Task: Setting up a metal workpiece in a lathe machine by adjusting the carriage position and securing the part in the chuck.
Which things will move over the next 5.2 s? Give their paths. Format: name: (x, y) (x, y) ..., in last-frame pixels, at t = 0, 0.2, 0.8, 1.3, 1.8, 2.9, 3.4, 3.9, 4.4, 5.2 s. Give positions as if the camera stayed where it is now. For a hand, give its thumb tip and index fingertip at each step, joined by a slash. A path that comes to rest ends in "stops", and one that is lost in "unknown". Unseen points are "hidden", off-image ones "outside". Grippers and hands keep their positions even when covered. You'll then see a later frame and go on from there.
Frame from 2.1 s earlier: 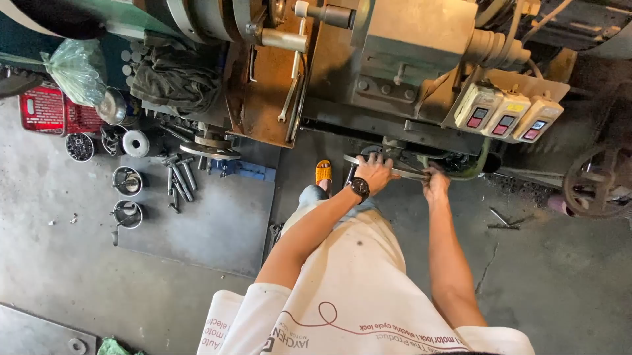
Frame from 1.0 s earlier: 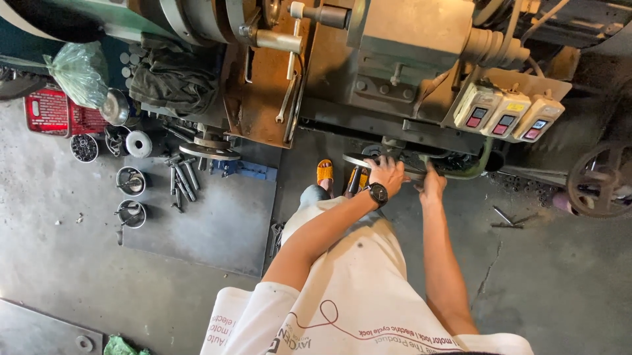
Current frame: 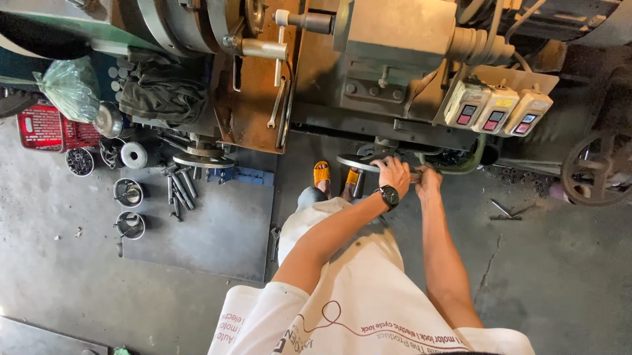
left hand: (409, 171)/(399, 170) (407, 178)/(396, 167) (380, 171)/(364, 161) (388, 173)/(368, 164) (393, 173)/(373, 163) (404, 178)/(383, 167) (382, 177)/(368, 171) (187, 176)/(178, 184) (198, 160)/(173, 166) (264, 167)/(261, 163)
right hand: (417, 168)/(421, 168) (416, 168)/(421, 168) (415, 168)/(423, 169) (416, 166)/(423, 169) (426, 160)/(424, 167) (416, 166)/(421, 164) (417, 166)/(425, 168) (416, 165)/(425, 167) (420, 158)/(425, 163) (406, 174)/(414, 169)

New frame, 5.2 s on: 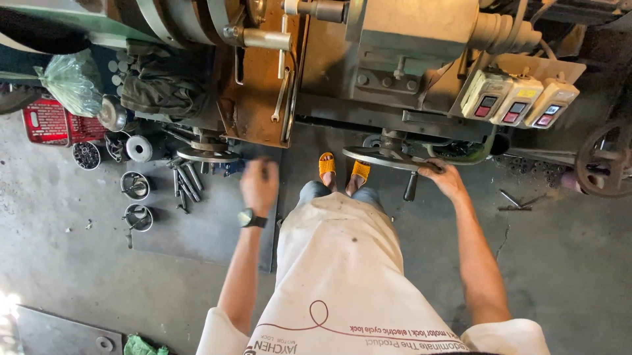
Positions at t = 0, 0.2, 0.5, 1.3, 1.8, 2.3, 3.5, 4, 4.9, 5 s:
left hand: (271, 164)/(268, 160) (344, 169)/(338, 169) (384, 156)/(374, 169) (380, 152)/(377, 158) (374, 151)/(370, 156) (370, 151)/(366, 155) (360, 146)/(359, 154) (373, 154)/(360, 164) (363, 150)/(361, 162) (361, 150)/(359, 161)
right hand: (418, 169)/(426, 163) (415, 170)/(425, 163) (413, 170)/(423, 164) (403, 170)/(418, 166) (396, 169)/(416, 165) (396, 171)/(412, 165) (412, 172)/(424, 165) (404, 171)/(420, 166) (391, 170)/(414, 165) (389, 169)/(414, 165)

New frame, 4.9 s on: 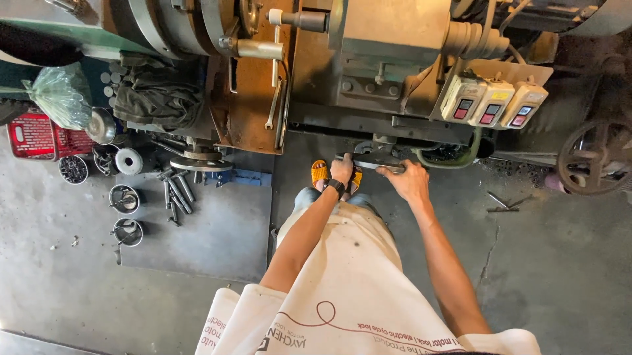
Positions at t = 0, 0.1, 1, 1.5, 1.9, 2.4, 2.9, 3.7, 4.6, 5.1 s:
left hand: (351, 154)/(349, 165) (349, 153)/(348, 164) (349, 165)/(350, 161) (327, 171)/(325, 174) (189, 171)/(172, 180) (192, 164)/(172, 166) (277, 166)/(272, 165) (375, 168)/(359, 161) (386, 170)/(368, 161) (392, 172)/(373, 163)
right hand: (377, 170)/(399, 165) (376, 170)/(399, 165) (399, 172)/(409, 165) (392, 173)/(406, 167) (383, 172)/(401, 168) (381, 171)/(400, 168) (405, 157)/(413, 159) (413, 166)/(419, 160) (417, 160)/(421, 155) (419, 160)/(421, 156)

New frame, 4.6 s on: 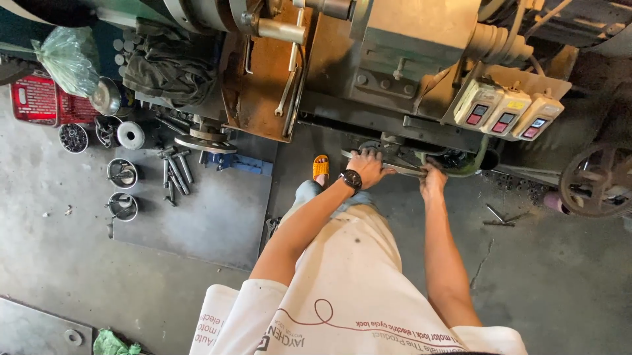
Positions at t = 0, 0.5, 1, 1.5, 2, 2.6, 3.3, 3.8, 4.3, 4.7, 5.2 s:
left hand: (393, 170)/(376, 160) (399, 173)/(381, 161) (401, 174)/(383, 162) (402, 175)/(387, 163) (405, 176)/(390, 165) (413, 179)/(393, 165) (413, 180)/(396, 166) (381, 167)/(369, 153) (383, 169)/(368, 159) (388, 167)/(371, 157) (393, 168)/(375, 159)
right hand: (423, 164)/(427, 159) (425, 165)/(427, 161) (428, 167)/(430, 169) (416, 160)/(423, 166) (417, 167)/(422, 168) (418, 168)/(422, 166) (420, 168)/(424, 166) (419, 167)/(426, 168) (418, 166)/(426, 169) (418, 167)/(421, 165) (420, 163)/(431, 172)

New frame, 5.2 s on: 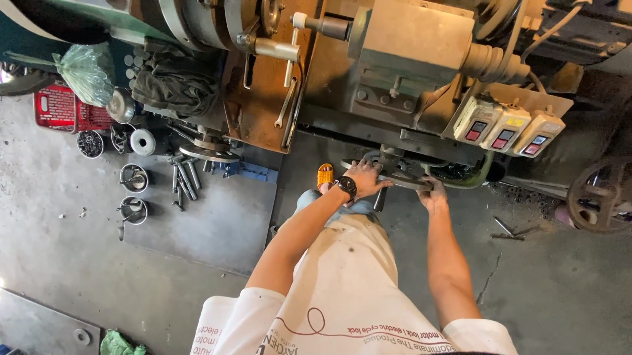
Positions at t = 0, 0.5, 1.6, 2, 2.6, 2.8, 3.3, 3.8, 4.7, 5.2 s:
left hand: (393, 183)/(376, 173) (399, 186)/(380, 175) (412, 188)/(389, 177) (415, 192)/(394, 178) (362, 173)/(342, 169) (364, 168)/(361, 183) (384, 165)/(379, 178) (385, 162)/(376, 175) (376, 166)/(375, 176) (374, 165)/(373, 173)
right hand: (423, 176)/(434, 186) (436, 172)/(432, 178) (420, 179)/(426, 176) (421, 180)/(426, 174) (415, 187)/(419, 181) (414, 187)/(421, 182) (406, 188)/(417, 183) (400, 187)/(413, 183) stops

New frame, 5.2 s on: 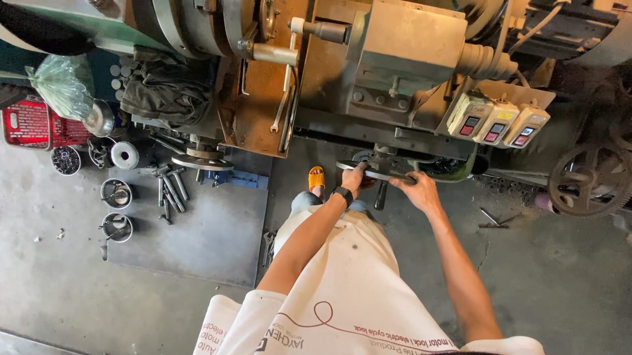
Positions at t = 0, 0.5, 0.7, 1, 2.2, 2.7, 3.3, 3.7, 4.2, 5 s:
left hand: (368, 163)/(366, 171) (366, 163)/(364, 171) (365, 163)/(364, 171) (363, 163)/(362, 170) (358, 163)/(357, 170) (357, 163)/(355, 169) (354, 161)/(351, 168) (350, 159)/(349, 168) (347, 158)/(347, 169) (362, 163)/(346, 173)
right hand: (391, 181)/(405, 177) (388, 180)/(404, 177) (388, 180)/(404, 177) (387, 180)/(404, 177) (383, 178)/(398, 176) (404, 184)/(411, 176) (399, 184)/(410, 177) (397, 183)/(409, 177) (392, 183)/(406, 178) (389, 183)/(406, 179)

